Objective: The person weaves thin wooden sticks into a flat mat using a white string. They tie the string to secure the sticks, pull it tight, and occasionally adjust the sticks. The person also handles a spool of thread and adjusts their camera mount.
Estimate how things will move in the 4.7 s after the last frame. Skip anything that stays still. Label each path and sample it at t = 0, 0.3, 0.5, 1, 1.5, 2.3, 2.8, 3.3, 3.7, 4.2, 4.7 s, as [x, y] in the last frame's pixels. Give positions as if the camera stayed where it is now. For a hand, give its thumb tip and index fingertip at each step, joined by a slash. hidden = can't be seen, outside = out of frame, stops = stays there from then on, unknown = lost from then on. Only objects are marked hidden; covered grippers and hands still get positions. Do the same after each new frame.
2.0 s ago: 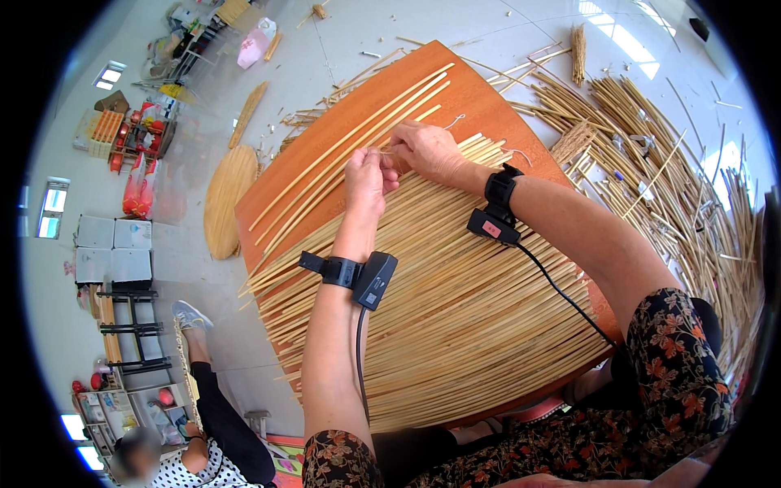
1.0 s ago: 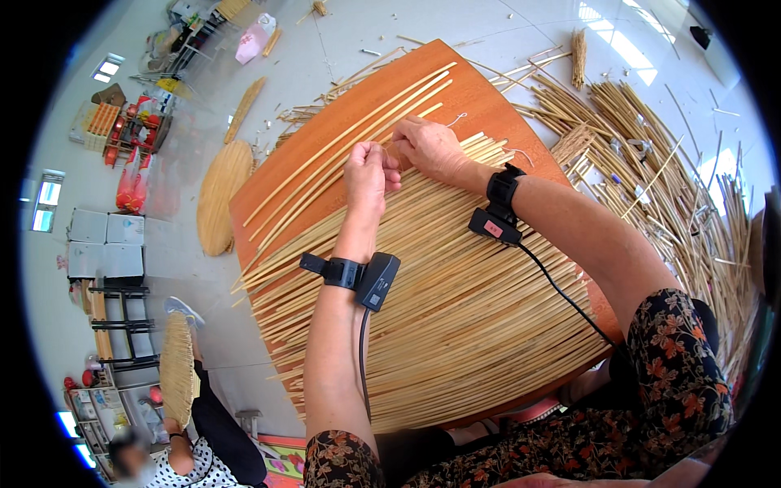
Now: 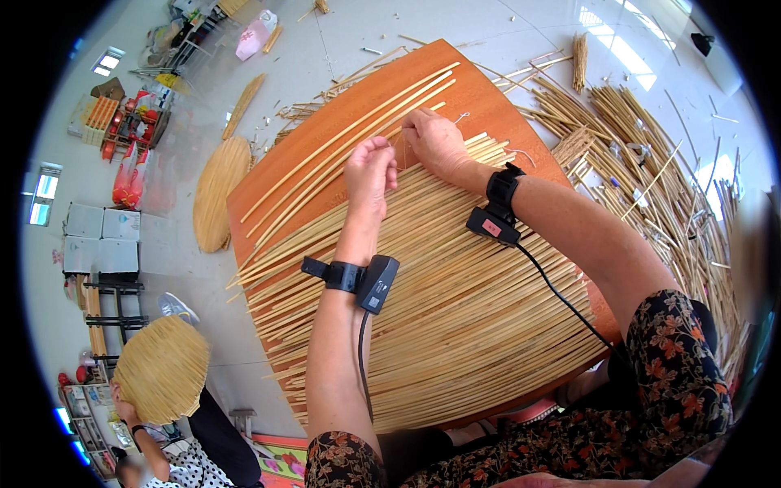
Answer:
left hand: [390, 147]/[387, 145] [382, 144]/[380, 141] [408, 143]/[406, 144] [386, 133]/[388, 138] [379, 137]/[381, 146] [372, 128]/[373, 132] [387, 154]/[396, 156] [402, 166]/[399, 155] [400, 165]/[398, 155] [399, 162]/[397, 156] [399, 158]/[401, 157]
right hand: [409, 128]/[410, 129] [411, 123]/[411, 124] [404, 122]/[402, 121] [409, 139]/[408, 132] [392, 145]/[394, 151] [396, 158]/[397, 161] [397, 157]/[397, 162] [408, 159]/[404, 164] [407, 161]/[402, 164] [406, 151]/[394, 147] [406, 151]/[398, 144]

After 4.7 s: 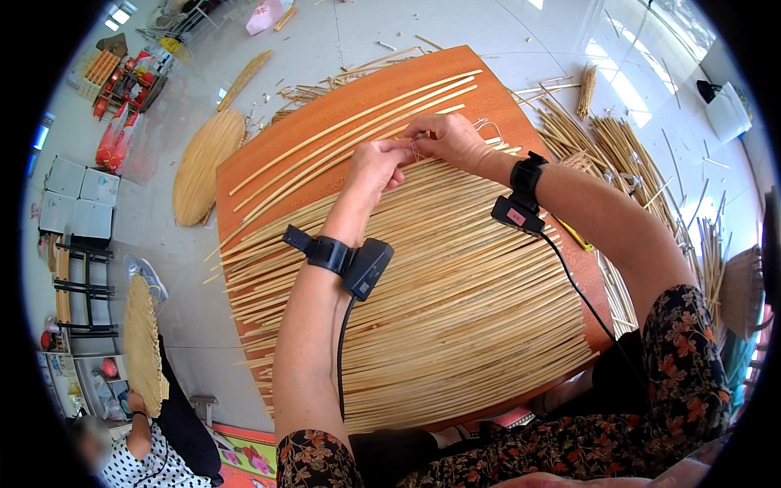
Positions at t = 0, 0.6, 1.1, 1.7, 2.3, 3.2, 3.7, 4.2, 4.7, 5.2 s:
thin wooden stick: hidden [392, 167] [394, 169] [373, 178] [370, 178] [372, 176] stops
left hand: [410, 151]/[412, 150] [396, 156]/[397, 162] [383, 157]/[385, 162] [396, 140]/[399, 143] [393, 140]/[397, 144] [413, 152]/[414, 149] [412, 152]/[415, 151] [411, 151]/[419, 151] [415, 153]/[415, 152] [395, 154]/[397, 154]
right hand: [419, 145]/[411, 137] [429, 146]/[428, 142] [441, 152]/[442, 149] [420, 152]/[420, 153] [416, 145]/[415, 149] [420, 152]/[417, 155] [420, 147]/[414, 143] [421, 146]/[419, 140] [420, 147]/[421, 144] [435, 150]/[434, 146]

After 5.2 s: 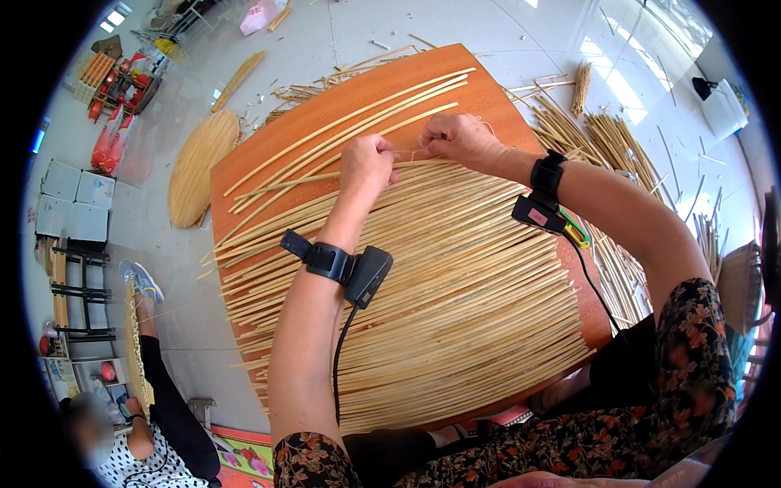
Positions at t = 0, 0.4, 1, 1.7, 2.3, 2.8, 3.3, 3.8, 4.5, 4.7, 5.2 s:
left hand: [390, 152]/[392, 152] [374, 158]/[374, 160] [385, 149]/[387, 149] [397, 144]/[401, 147] [398, 148]/[403, 144] [407, 151]/[413, 149] [401, 147]/[401, 148] [411, 150]/[412, 152] [407, 149]/[409, 150] [396, 143]/[399, 146] [397, 145]/[398, 147]
right hand: [430, 148]/[429, 144] [440, 161]/[440, 157] [407, 142]/[406, 147] [404, 150]/[406, 156] [414, 154]/[410, 153] [413, 150]/[406, 143] [416, 152]/[414, 144] stops

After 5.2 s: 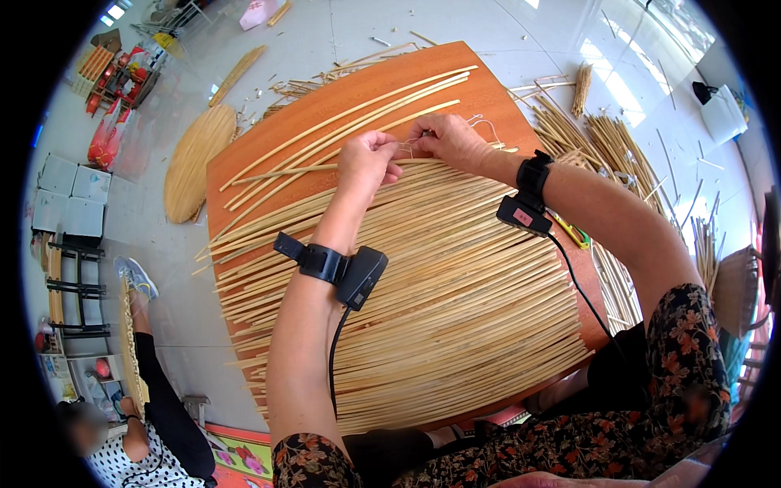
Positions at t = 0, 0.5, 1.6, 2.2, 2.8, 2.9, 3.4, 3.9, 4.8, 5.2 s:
long white string: [480, 120] [480, 120] [480, 120] [480, 120] [480, 120] [480, 120] [480, 120] [458, 123] hidden hidden
thin wooden stick: [369, 163] [370, 164] [378, 165] [389, 162] hidden hidden hidden hidden hidden hidden
left hand: [396, 142]/[397, 145] [390, 159]/[387, 165] [363, 174]/[358, 166] [404, 203]/[379, 156] unknown
right hand: [418, 147]/[417, 142] [421, 137]/[422, 139] [445, 152]/[441, 144] [460, 112]/[459, 96] [495, 105]/[496, 105] [497, 93]/[496, 90] [532, 138]/[526, 133] [468, 124]/[470, 121] [742, 314]/[721, 310] unknown

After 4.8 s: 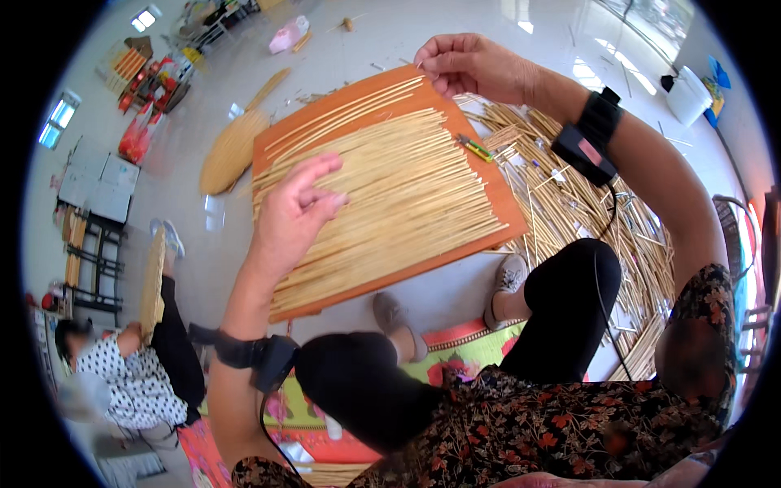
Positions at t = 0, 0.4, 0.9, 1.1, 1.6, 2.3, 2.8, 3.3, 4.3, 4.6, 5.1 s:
long white string: [421, 73] [361, 328] [318, 369] [322, 369] [361, 319] hidden hidden hidden [371, 363] [422, 339] [377, 465]
small white wad of thread: hidden hidden hidden [362, 414] [362, 414] [363, 409] [336, 423] [308, 454] [287, 445] hidden hidden
left hand: [338, 197]/[340, 166] [360, 367]/[376, 357] [310, 432]/[321, 427] [313, 447]/[319, 442] [361, 458]/[358, 462] [366, 408]/[367, 405] [327, 407]/[332, 405] [283, 431]/[299, 422] [275, 429]/[280, 427] [344, 438]/[348, 439] [340, 394]/[337, 377]
right hand: [427, 63]/[419, 67] [376, 231]/[371, 242] [345, 224]/[344, 237] [359, 180]/[355, 189] [402, 159]/[400, 164] [396, 191]/[396, 195] [357, 218]/[357, 233] [299, 371]/[302, 374] [401, 346]/[406, 351] [467, 269]/[472, 277] [444, 417]/[443, 416]

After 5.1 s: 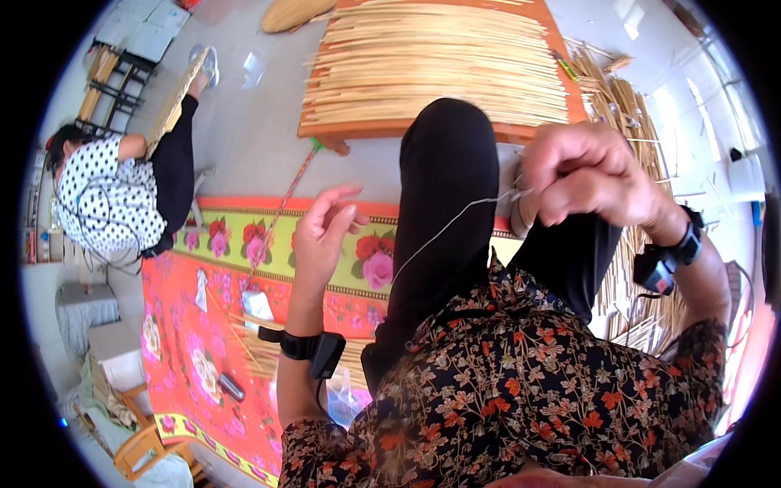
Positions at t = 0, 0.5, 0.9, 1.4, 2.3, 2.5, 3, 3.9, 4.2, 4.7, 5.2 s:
long white string: [482, 201] [560, 129] [553, 133] [534, 118] [497, 81] [513, 81] [495, 58] [518, 61] [521, 54] [540, 33] [556, 78]
left hand: [356, 216]/[360, 198] [479, 95]/[483, 99] [420, 72]/[419, 77] [333, 93]/[333, 98] [407, 95]/[402, 99] [499, 71]/[496, 66] [428, 29]/[425, 32] [502, 60]/[505, 52] [507, 45]/[505, 42] [523, 60]/[523, 67] [435, 50]/[421, 58]
right hand: [548, 195]/[544, 196] [617, 178]/[617, 184] [628, 184]/[625, 192] [634, 160]/[634, 164] [582, 86]/[579, 96] [524, 63]/[512, 75] [529, 72]/[531, 80] [527, 60]/[528, 61] [523, 57]/[516, 43] [563, 23]/[554, 29] [662, 125]/[652, 106]

